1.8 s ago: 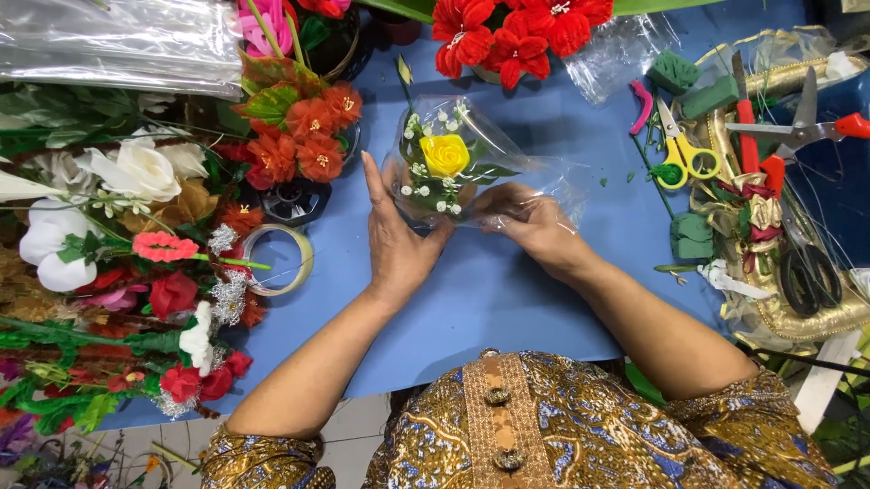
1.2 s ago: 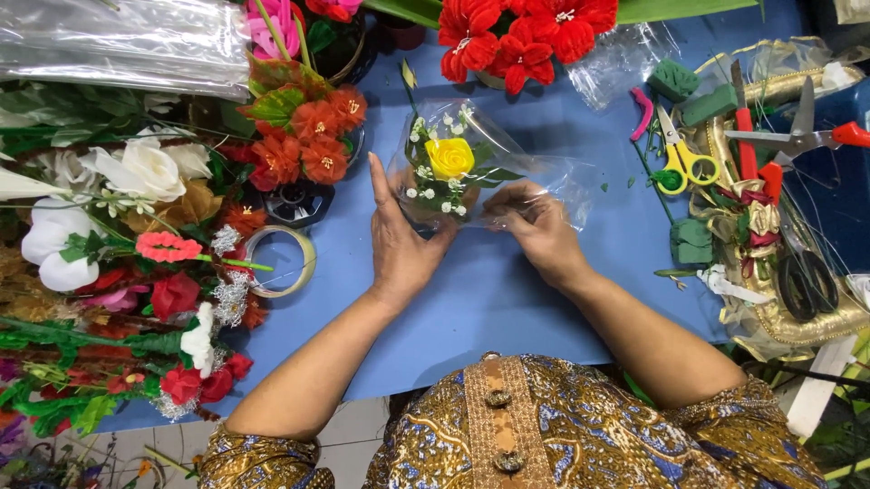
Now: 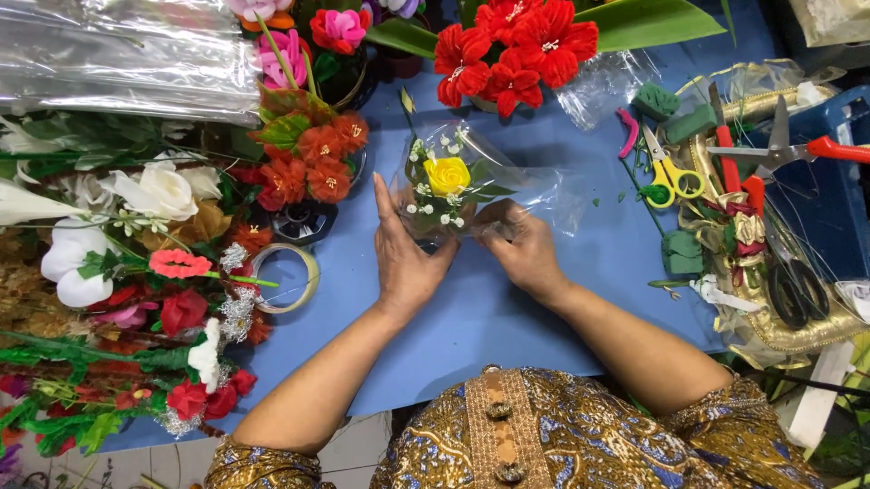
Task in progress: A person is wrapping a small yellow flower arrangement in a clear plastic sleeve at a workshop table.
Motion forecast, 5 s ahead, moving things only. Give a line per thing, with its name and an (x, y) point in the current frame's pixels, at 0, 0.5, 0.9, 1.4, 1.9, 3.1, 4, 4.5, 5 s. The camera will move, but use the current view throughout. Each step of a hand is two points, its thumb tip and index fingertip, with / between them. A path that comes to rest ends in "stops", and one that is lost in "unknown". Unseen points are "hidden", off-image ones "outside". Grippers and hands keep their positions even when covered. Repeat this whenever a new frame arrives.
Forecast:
left hand: (459, 236)/(370, 174) (458, 234)/(369, 174) (461, 234)/(369, 173) (458, 235)/(369, 173) (459, 238)/(381, 170) (450, 244)/(411, 180) (452, 248)/(380, 161) (451, 233)/(383, 173) (457, 234)/(387, 174)
right hand: (479, 228)/(477, 218) (482, 238)/(481, 238) (502, 225)/(501, 222) (476, 228)/(472, 224) (473, 224)/(474, 220) (470, 219)/(475, 216) (496, 239)/(481, 229) (505, 234)/(487, 228) (494, 237)/(481, 235)

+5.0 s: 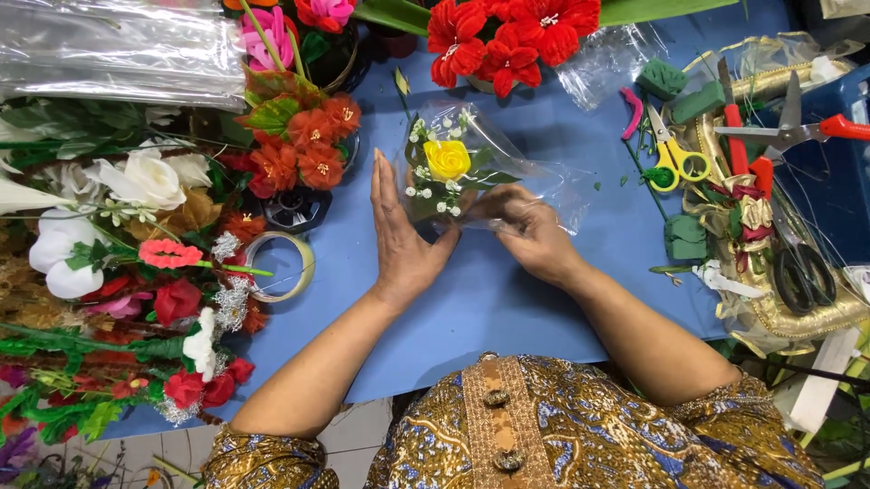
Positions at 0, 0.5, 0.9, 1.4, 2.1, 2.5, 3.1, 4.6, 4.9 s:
left hand: (454, 220)/(378, 160) (455, 213)/(382, 157) (449, 214)/(371, 152) (452, 214)/(373, 146) (441, 213)/(375, 144) (448, 213)/(370, 141) (440, 212)/(369, 141) (454, 250)/(375, 148) (437, 220)/(361, 138)
right hand: (491, 224)/(478, 222) (488, 229)/(478, 224) (480, 234)/(468, 218) (481, 250)/(474, 215) (478, 250)/(490, 184) (473, 214)/(479, 186) (475, 218)/(474, 182) (528, 194)/(524, 161) (499, 220)/(494, 164)

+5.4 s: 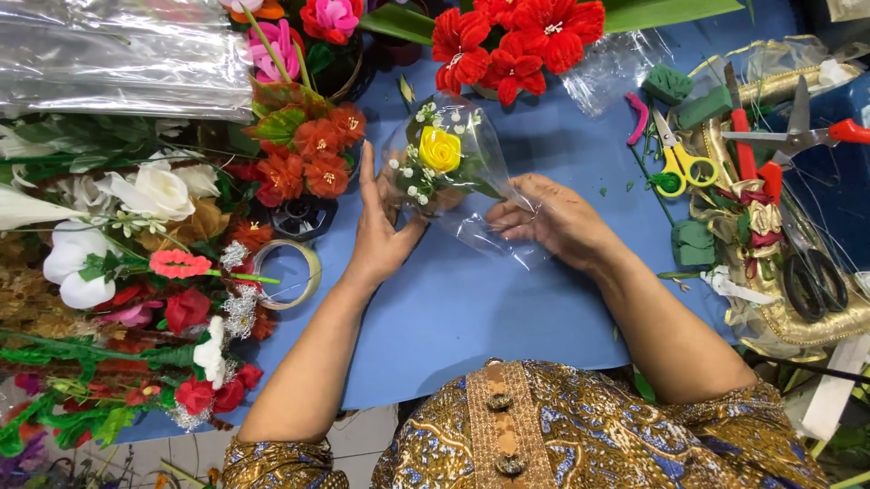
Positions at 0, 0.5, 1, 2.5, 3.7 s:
clear plastic sleeve: (478, 190) (478, 194) (476, 195) (458, 177) (455, 176)
left hand: (427, 217)/(365, 143) (415, 241)/(408, 238) (472, 253)/(490, 234) (450, 237)/(450, 235) (460, 226)/(450, 230)
right hand: (525, 180)/(501, 189) (529, 200)/(500, 217) (518, 211)/(507, 213) (493, 227)/(494, 217) (470, 204)/(474, 195)

